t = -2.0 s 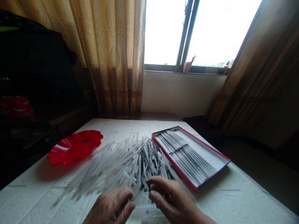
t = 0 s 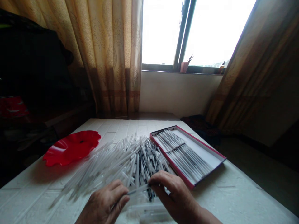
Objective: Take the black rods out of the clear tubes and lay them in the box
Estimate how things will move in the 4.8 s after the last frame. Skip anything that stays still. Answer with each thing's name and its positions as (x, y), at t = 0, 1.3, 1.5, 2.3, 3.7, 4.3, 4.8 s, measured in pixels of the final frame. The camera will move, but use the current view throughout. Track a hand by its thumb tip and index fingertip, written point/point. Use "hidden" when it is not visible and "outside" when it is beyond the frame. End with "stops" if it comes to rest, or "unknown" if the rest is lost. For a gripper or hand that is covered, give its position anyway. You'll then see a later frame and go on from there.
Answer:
clear plastic tube: (133, 192) (131, 187) (132, 187) (132, 185) (133, 187) (101, 180) (112, 182)
thin black rod: (135, 191) (133, 186) (133, 186) (134, 184) (135, 186) (170, 153) (163, 169)
left hand: (128, 196)/(128, 203) (125, 191)/(125, 186) (123, 190)/(126, 191) (122, 191)/(126, 186) (124, 194)/(128, 188) (111, 173)/(115, 171) (116, 183)/(120, 170)
right hand: (153, 185)/(149, 189) (159, 178)/(155, 180) (159, 178)/(155, 179) (169, 172)/(166, 176) (157, 181)/(158, 188) (170, 154)/(172, 155) (161, 168)/(157, 168)

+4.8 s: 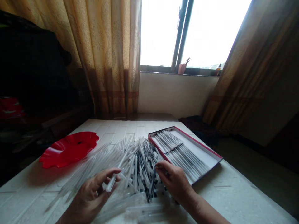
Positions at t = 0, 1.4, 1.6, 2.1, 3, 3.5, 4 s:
clear plastic tube: (110, 184) (133, 203) (132, 201) (136, 213) (105, 178) (100, 178) hidden
thin black rod: (161, 169) hidden hidden hidden hidden (156, 179) (189, 155)
left hand: (114, 184)/(118, 171) (129, 205)/(133, 194) (129, 205)/(128, 201) unknown
right hand: (159, 168)/(155, 169) (144, 210)/(143, 209) (147, 208)/(145, 208) outside (153, 188)/(150, 190) (155, 181)/(153, 184) (184, 150)/(182, 151)

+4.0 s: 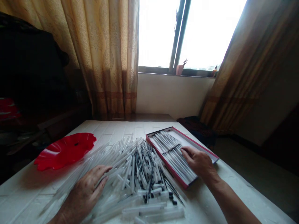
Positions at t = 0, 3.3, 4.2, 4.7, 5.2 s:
clear plastic tube: hidden hidden (129, 197) (107, 187) (109, 187)
thin black rod: hidden hidden (131, 197) (160, 157) (157, 170)
right hand: (181, 151)/(179, 151) (156, 185)/(151, 186) (145, 201)/(141, 204) (171, 152)/(170, 153) (157, 172)/(154, 175)

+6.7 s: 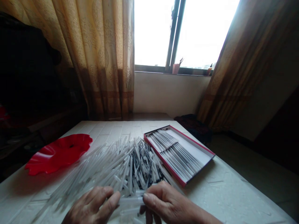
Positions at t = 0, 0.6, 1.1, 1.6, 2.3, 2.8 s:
clear plastic tube: (128, 201) (129, 213) (91, 181) (89, 180) hidden hidden
thin black rod: hidden hidden (156, 169) (153, 173) (180, 163) (181, 163)
right hand: (140, 199)/(141, 222) (145, 210)/(154, 215) (156, 174)/(150, 171) (152, 174)/(148, 174) (177, 164)/(177, 165) (178, 165)/(179, 166)

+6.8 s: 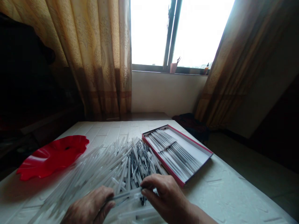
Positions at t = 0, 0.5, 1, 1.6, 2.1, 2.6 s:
clear plastic tube: (123, 195) (124, 193) (125, 191) (122, 187) (126, 193) (127, 193)
thin black rod: (125, 194) (125, 192) (126, 191) (123, 187) (128, 193) (129, 192)
right hand: (144, 190)/(141, 190) (145, 188)/(142, 189) (146, 186)/(143, 187) (163, 194)/(158, 198) (155, 189)/(150, 196) (154, 185)/(151, 193)

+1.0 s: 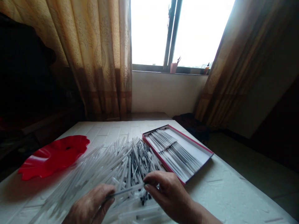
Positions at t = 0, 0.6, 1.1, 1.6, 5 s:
clear plastic tube: (125, 191) (122, 187) (127, 193) (128, 193) (112, 190)
thin black rod: (127, 190) (124, 187) (128, 192) (130, 192) (157, 177)
left hand: (111, 206)/(114, 192) (110, 201)/(113, 189) (114, 206)/(117, 195) (114, 207)/(118, 195) (106, 200)/(115, 193)
right hand: (147, 186)/(144, 187) (163, 194)/(158, 198) (155, 189)/(151, 196) (155, 185)/(152, 192) (157, 177)/(160, 182)

